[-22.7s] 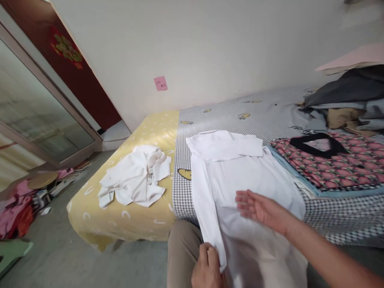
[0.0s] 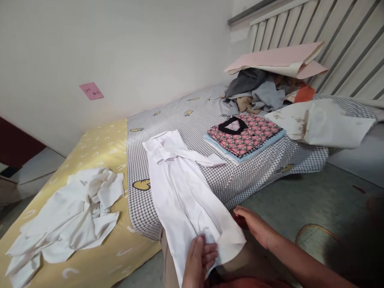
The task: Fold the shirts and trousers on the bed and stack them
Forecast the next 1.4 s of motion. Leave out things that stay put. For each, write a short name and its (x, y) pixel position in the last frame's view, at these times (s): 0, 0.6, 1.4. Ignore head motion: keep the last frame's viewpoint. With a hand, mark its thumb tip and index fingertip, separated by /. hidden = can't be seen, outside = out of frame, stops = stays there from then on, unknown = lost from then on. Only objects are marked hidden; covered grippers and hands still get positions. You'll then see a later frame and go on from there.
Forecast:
left hand: (202, 233)/(206, 237) (211, 226)/(210, 233) (212, 233)/(213, 237)
right hand: (231, 209)/(235, 215) (231, 212)/(228, 205) (246, 242)/(238, 241)

